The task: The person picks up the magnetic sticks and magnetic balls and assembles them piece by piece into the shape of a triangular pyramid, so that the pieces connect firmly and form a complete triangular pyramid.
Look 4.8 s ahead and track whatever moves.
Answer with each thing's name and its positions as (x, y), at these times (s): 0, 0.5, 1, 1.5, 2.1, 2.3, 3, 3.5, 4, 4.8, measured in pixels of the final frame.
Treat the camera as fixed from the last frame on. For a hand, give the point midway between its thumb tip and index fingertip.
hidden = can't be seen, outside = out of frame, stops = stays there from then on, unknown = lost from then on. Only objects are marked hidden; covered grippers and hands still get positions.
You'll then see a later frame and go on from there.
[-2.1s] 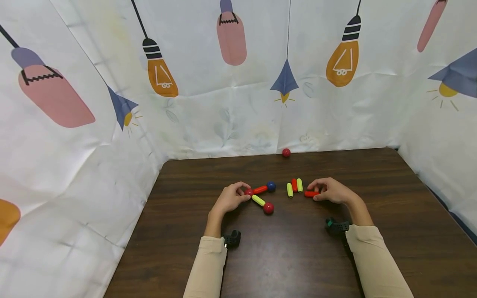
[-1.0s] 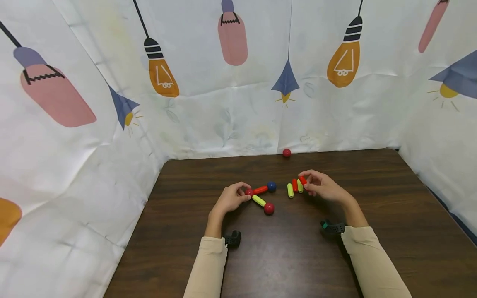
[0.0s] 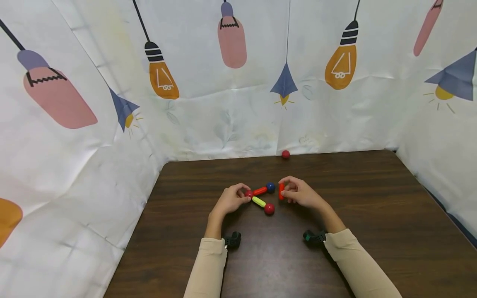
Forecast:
red magnetic stick: (281, 191) (277, 194) (276, 195) (277, 195) (274, 196) (273, 197) (272, 198) (272, 198) (271, 194) (271, 194)
right hand: (274, 190) (270, 192) (269, 194) (273, 193) (269, 194) (268, 195) (267, 196) (267, 196) (273, 191) (292, 182)

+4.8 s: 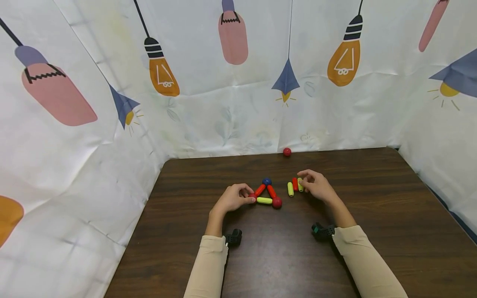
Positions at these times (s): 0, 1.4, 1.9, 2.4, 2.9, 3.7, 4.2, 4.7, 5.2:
yellow magnetic stick: (300, 185) (309, 186) (306, 179) (297, 178) (278, 177) (268, 177) stops
right hand: (293, 180) (304, 188) (301, 179) (290, 181) (270, 180) (260, 180) (261, 181) (261, 182) (278, 176)

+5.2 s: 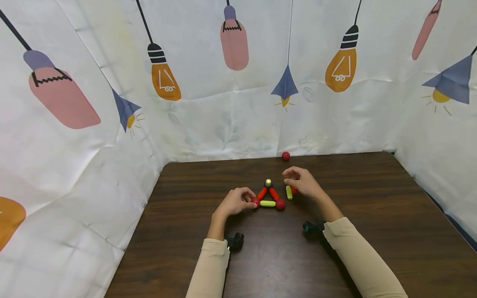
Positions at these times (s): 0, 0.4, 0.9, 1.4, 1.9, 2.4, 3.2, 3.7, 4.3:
red magnetic stick: (294, 190) (294, 188) (294, 189) (300, 188) (300, 186) (296, 177) (282, 188) (279, 190) (276, 192)
right hand: (278, 179) (287, 184) (286, 186) (292, 185) (294, 187) (291, 180) (274, 191) (271, 194) (268, 195)

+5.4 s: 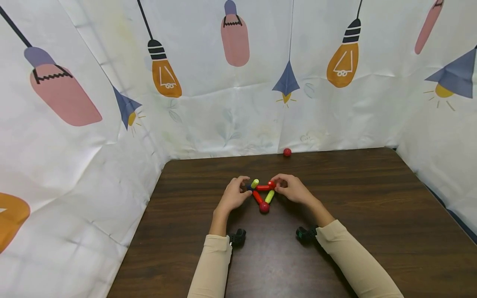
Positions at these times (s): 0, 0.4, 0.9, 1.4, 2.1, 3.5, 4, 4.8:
yellow magnetic stick: (290, 190) (290, 190) (291, 189) (293, 188) (287, 180) (273, 193) (273, 193) (276, 189)
left hand: (244, 188) (245, 194) (247, 196) (247, 196) (247, 196) (248, 195) (248, 195) (254, 197)
right hand: (267, 187) (276, 181) (285, 185) (285, 189) (280, 181) (265, 196) (266, 196) (269, 192)

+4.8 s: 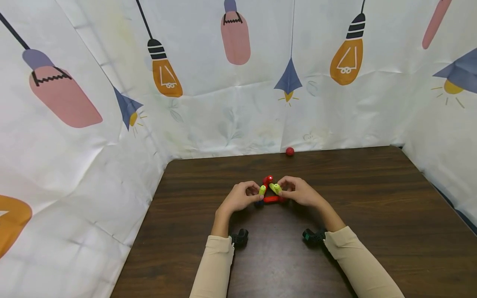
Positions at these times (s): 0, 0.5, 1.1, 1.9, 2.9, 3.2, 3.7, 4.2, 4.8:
left hand: (256, 197) (257, 197) (257, 196) (260, 180) (259, 183) (255, 183) (251, 202) (251, 198) (252, 197)
right hand: (271, 192) (270, 192) (269, 192) (267, 194) (267, 194) (268, 194) (271, 194) (286, 180) (291, 162)

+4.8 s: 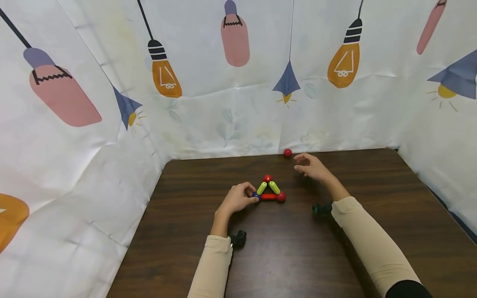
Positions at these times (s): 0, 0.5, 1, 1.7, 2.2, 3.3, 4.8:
red magnetic ball: (288, 153) (288, 153) (287, 154) (291, 164) (292, 168) (281, 168) (268, 178)
right hand: (289, 163) (281, 156) (279, 156) (282, 165) (283, 167) (272, 169) (260, 180)

